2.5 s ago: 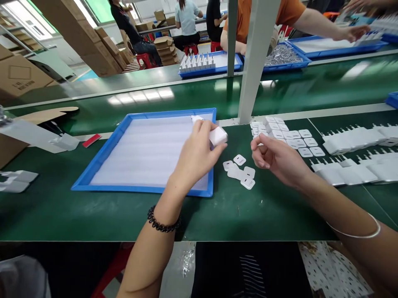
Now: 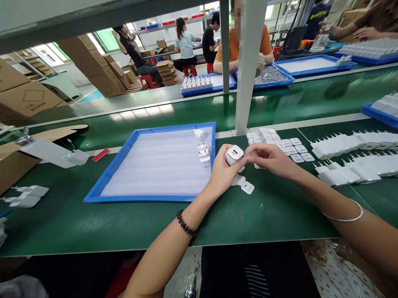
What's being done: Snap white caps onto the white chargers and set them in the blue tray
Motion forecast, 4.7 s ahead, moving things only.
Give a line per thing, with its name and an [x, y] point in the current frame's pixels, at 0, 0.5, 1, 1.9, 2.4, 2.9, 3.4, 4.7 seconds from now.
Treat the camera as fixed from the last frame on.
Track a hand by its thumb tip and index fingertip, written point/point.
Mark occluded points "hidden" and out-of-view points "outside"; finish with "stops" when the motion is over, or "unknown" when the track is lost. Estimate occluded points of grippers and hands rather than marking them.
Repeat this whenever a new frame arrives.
white charger: [234, 156] [239, 157] [244, 156] [244, 158] [244, 159] [245, 158] [245, 159] [249, 160]
white slotted cap: [251, 164] [254, 150] [261, 147] [253, 157] stops
left hand: [248, 158]/[236, 155] [252, 161]/[241, 153] [253, 163]/[252, 152] [257, 168]/[255, 153] [257, 167]/[255, 154] [256, 166]/[253, 155] [255, 166]/[254, 154] [255, 169]/[256, 155]
right hand: [244, 159]/[244, 162] [255, 148]/[249, 142] [262, 150]/[264, 147] [254, 156]/[254, 152] [253, 157]/[253, 153] stops

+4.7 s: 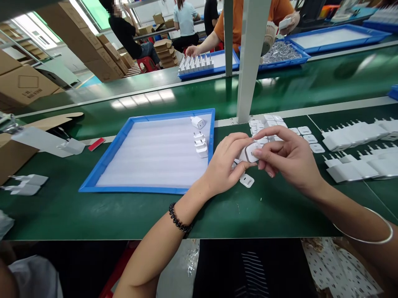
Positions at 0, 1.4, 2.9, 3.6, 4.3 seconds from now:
white charger: [247, 153] [245, 153] [251, 157] [249, 154] [195, 163]
left hand: [255, 163]/[257, 147] [258, 163]/[256, 147] [255, 165]/[269, 149] [255, 164]/[262, 147] [192, 163]/[195, 160]
right hand: [250, 150]/[255, 142] [251, 151]/[251, 132] [255, 151]/[256, 141] [251, 154]/[253, 143] [287, 137]/[283, 139]

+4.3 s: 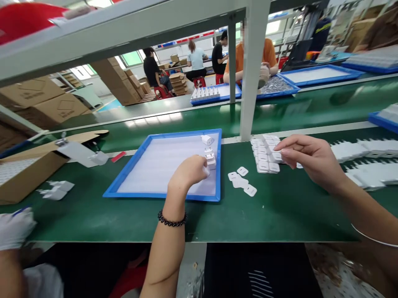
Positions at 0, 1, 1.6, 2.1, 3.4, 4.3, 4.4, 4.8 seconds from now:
white charger: [354, 179] [295, 172] [234, 152] [239, 155] [240, 156] [246, 160] stops
white slotted cap: [243, 183] [243, 183] [243, 183] hidden [255, 151] [252, 160] stops
left hand: [203, 172]/[205, 170] [247, 173]/[247, 155] [242, 157]/[238, 142] [248, 162]/[242, 150] [251, 161]/[241, 152] [255, 172]/[252, 153] stops
right hand: [277, 150]/[276, 152] [289, 179]/[301, 178] [239, 192]/[243, 183] [244, 185]/[247, 183] [256, 148]/[256, 151] [257, 156]/[252, 156] stops

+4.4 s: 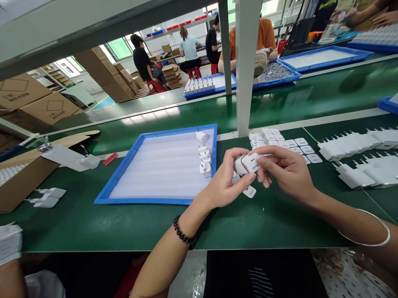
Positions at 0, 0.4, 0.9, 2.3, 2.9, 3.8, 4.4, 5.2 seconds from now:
white charger: [243, 165] [243, 165] [245, 166] [246, 166] [246, 166] [241, 178] [247, 171] [184, 144]
white charger: [349, 176] [349, 176] [349, 176] [349, 176] [349, 176] [349, 176] [349, 176] [314, 176]
white slotted cap: [251, 163] [251, 164] [252, 164] [251, 166] [250, 166] [240, 179] [247, 171] hidden
left hand: [254, 176]/[251, 155] [255, 178]/[251, 156] [254, 177]/[252, 157] [256, 178]/[252, 159] [254, 177]/[251, 159] [255, 182]/[248, 178] [256, 176]/[252, 171] [176, 135]/[182, 143]
right hand: [256, 159]/[251, 158] [256, 161]/[250, 157] [255, 162]/[249, 156] [253, 163]/[252, 157] [253, 164]/[256, 163] [255, 186]/[241, 166] [256, 179]/[246, 154] [316, 173]/[327, 168]

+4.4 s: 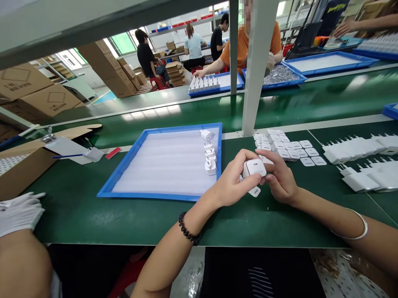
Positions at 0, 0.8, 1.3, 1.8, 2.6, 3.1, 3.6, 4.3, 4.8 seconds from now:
white charger: [253, 169] [189, 141] [199, 155] stops
white charger: [353, 180] [320, 179] [304, 178] [234, 157] [234, 158] [238, 161] [245, 159] [258, 159] [260, 159]
white slotted cap: hidden [243, 168] [243, 168] [243, 168] [244, 170] [253, 147] [267, 146] [260, 163] [261, 164]
left hand: [265, 173]/[260, 168] [183, 130]/[188, 139] [195, 133]/[194, 135] [233, 145]/[236, 143] [231, 143]/[235, 144] [257, 169]/[248, 152] [261, 170]/[248, 154] [264, 178]/[258, 159] [264, 179]/[261, 159]
right hand: [264, 177]/[255, 151] [320, 174]/[332, 170] [301, 177]/[306, 173] [239, 155]/[235, 142] [248, 176]/[246, 167] [247, 154]/[250, 156] [268, 148]/[262, 142] [260, 165]/[257, 158] [263, 166]/[261, 158]

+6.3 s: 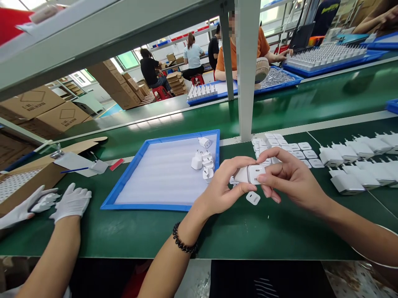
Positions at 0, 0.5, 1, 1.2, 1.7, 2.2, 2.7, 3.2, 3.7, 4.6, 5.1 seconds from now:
white slotted cap: [257, 174] [256, 177] [255, 178] [255, 178] [254, 177] [255, 177] [255, 175] [256, 173] [254, 172] [250, 179] [251, 179]
left hand: [258, 189]/[259, 165] [258, 196]/[254, 170] [256, 201]/[254, 172] [257, 201]/[255, 172] [255, 196]/[252, 171] [257, 196]/[254, 172] [257, 192]/[254, 170] [252, 184]/[254, 166] [251, 181]/[252, 166] [253, 191]/[249, 175] [249, 173]/[251, 172]
right hand: [256, 176]/[258, 166] [255, 182]/[262, 166] [258, 182]/[265, 173] [255, 182]/[264, 173] [253, 180]/[269, 174] [252, 183]/[269, 174] [252, 182]/[269, 173] [253, 176]/[269, 171] [250, 178]/[267, 171] [248, 183]/[261, 181] [251, 177]/[261, 178]

